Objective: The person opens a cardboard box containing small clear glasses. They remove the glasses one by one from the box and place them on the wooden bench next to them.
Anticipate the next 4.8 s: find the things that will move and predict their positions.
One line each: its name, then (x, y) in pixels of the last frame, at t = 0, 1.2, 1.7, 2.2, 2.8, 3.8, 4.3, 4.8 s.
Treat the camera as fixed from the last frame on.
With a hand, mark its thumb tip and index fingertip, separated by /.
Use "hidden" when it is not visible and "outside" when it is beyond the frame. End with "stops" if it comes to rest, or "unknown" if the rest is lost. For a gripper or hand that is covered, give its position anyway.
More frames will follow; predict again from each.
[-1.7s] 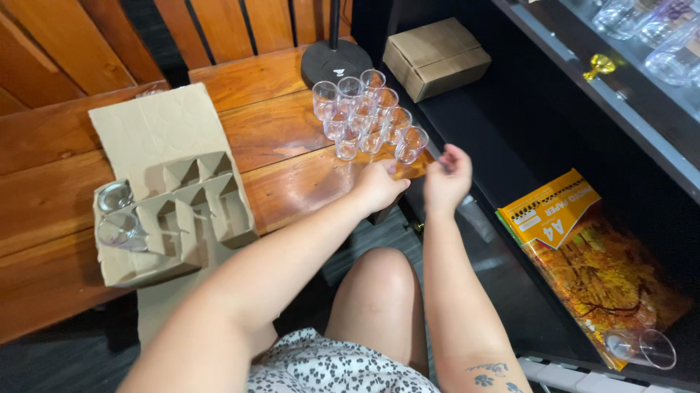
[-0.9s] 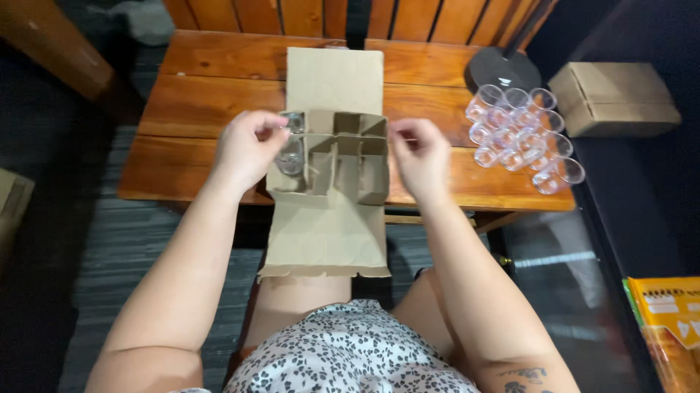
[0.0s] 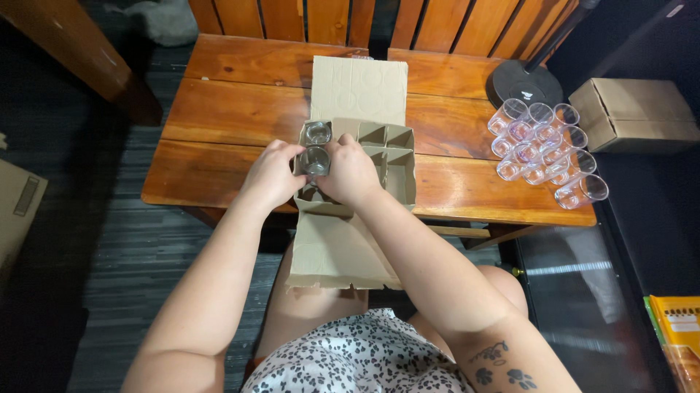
small clear glass: (314, 163) (506, 155) (548, 186) stops
left hand: (304, 181)/(301, 153) (498, 171)/(507, 140) (543, 201)/(537, 180) (547, 201)/(541, 181) (554, 220)/(546, 197) (314, 123)/(313, 113) (300, 142)/(304, 125) (307, 144)/(305, 132)
right hand: (320, 180)/(329, 156) (495, 174)/(532, 145) (541, 199)/(574, 185) (545, 200)/(578, 193) (553, 212)/(567, 212) (384, 146)/(384, 140) (321, 139)/(319, 130) (311, 136)/(319, 122)

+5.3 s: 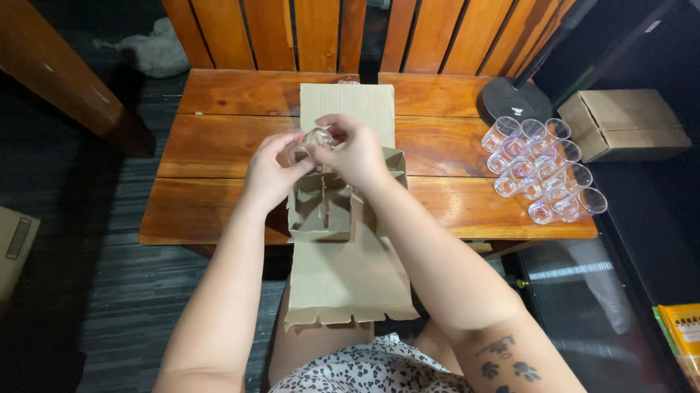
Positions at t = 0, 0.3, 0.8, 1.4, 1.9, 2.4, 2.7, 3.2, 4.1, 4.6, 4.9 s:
small clear glass: (314, 143) (355, 145) (468, 179) (513, 198) (518, 198) (524, 199) (520, 205) stops
left hand: (314, 161)/(301, 136) (365, 158)/(344, 124) (479, 188)/(464, 146) (519, 220)/(510, 198) (525, 219)/(513, 196) (532, 227)/(510, 205) (508, 245)/(499, 223) (305, 232)/(304, 215) (304, 260)/(287, 246) (316, 223)/(301, 206) (316, 211)/(304, 203)
right hand: (308, 150)/(316, 125) (376, 146)/(379, 126) (465, 201)/(484, 170) (511, 220)/(530, 207) (521, 216)/(536, 215) (529, 222)/(535, 226) (510, 223)/(520, 228) (452, 272)/(450, 253) (415, 257)/(423, 228) (403, 221)/(404, 209) (397, 206)/(395, 198)

